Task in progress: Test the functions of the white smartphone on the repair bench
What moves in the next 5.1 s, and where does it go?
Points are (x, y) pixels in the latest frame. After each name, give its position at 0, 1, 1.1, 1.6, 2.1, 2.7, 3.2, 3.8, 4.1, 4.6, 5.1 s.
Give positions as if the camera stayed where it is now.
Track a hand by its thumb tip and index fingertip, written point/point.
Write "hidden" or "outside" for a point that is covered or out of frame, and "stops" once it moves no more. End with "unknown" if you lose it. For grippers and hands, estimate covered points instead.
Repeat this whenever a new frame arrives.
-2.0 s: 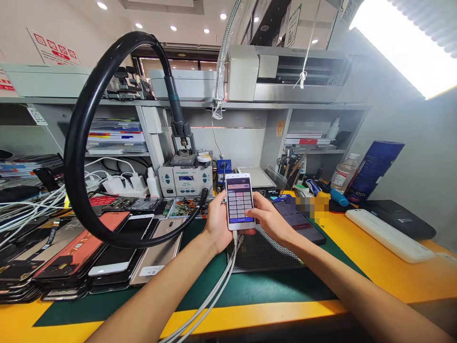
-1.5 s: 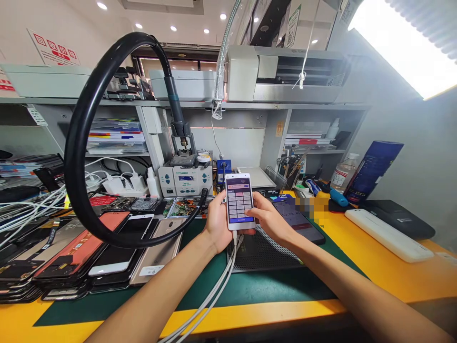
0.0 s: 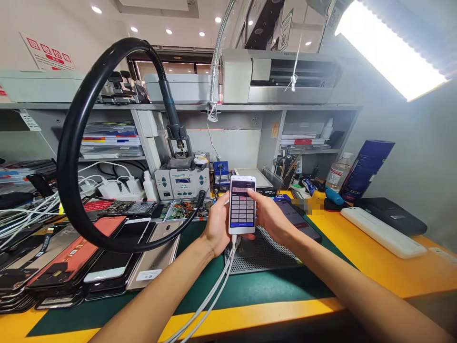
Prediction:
white smartphone: (242, 204) (239, 205) (240, 205) (241, 205) (240, 205) (245, 206) (246, 206) (245, 206) (246, 207) (247, 207) (249, 210)
left hand: (232, 192)/(252, 194) (229, 193)/(251, 195) (229, 193)/(251, 196) (230, 193)/(251, 195) (229, 192)/(251, 195) (234, 193)/(256, 199) (235, 194)/(255, 196) (235, 194)/(255, 197) (235, 195)/(255, 197) (236, 195)/(259, 198) (240, 197)/(261, 202)
right hand: (247, 190)/(235, 200) (242, 216)/(235, 204) (242, 206)/(235, 202) (248, 189)/(236, 200) (243, 206)/(236, 202) (252, 185)/(240, 200) (251, 186)/(238, 199) (252, 190)/(242, 197) (254, 192)/(249, 195) (258, 186)/(256, 199) (251, 188)/(248, 197)

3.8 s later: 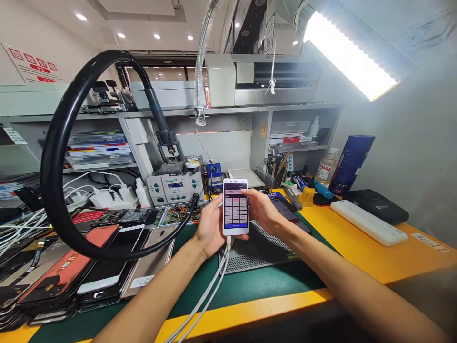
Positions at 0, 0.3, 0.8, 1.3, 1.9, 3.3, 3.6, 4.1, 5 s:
white smartphone: (236, 207) (236, 207) (237, 208) (240, 210) (238, 212) (225, 203) stops
left hand: (226, 195)/(245, 197) (225, 196)/(245, 197) (227, 196)/(249, 197) (230, 198)/(251, 202) (229, 198)/(251, 205) (215, 193)/(237, 195) stops
right hand: (241, 190)/(233, 198) (243, 193)/(239, 196) (246, 187)/(246, 199) (239, 188)/(238, 197) (245, 188)/(242, 198) (237, 231)/(226, 206) (236, 231)/(226, 206) (235, 231)/(225, 203) (225, 225)/(225, 201)

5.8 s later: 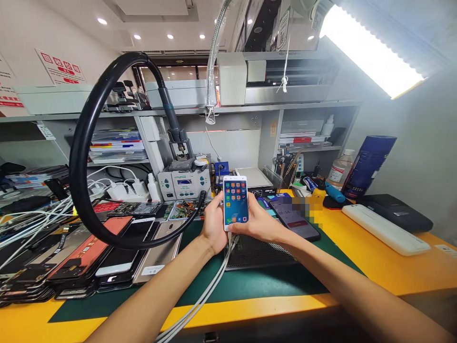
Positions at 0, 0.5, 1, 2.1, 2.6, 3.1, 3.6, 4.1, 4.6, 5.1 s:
right hand: (229, 229)/(233, 196) (233, 214)/(236, 202) (242, 212)/(237, 203) (240, 218)/(236, 204) (241, 195)/(239, 205) (238, 216)/(233, 201) (241, 196)/(238, 204) (239, 215)/(234, 201) (239, 215)/(234, 202) (240, 212)/(235, 201)

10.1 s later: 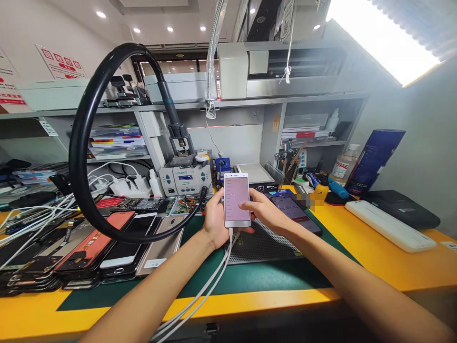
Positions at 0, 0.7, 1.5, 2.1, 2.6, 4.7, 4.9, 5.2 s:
right hand: (241, 205)/(236, 198) (241, 194)/(238, 199) (242, 190)/(239, 199) (242, 210)/(234, 199) (245, 225)/(235, 202) (249, 180)/(236, 193) (251, 180)/(234, 192) (248, 183)/(237, 195)

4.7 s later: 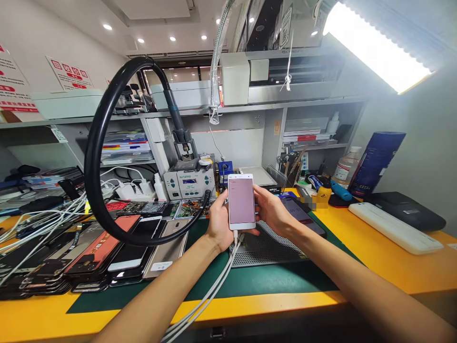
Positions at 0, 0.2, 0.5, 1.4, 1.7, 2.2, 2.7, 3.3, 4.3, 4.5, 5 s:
right hand: (253, 184)/(240, 196) (255, 183)/(239, 195) (252, 186)/(241, 198) (247, 224)/(234, 201) (245, 220)/(234, 201) (246, 221)/(234, 200) (248, 228)/(235, 202) (247, 226)/(236, 202) (244, 214)/(235, 195) (243, 213)/(235, 196) (242, 199)/(236, 198)

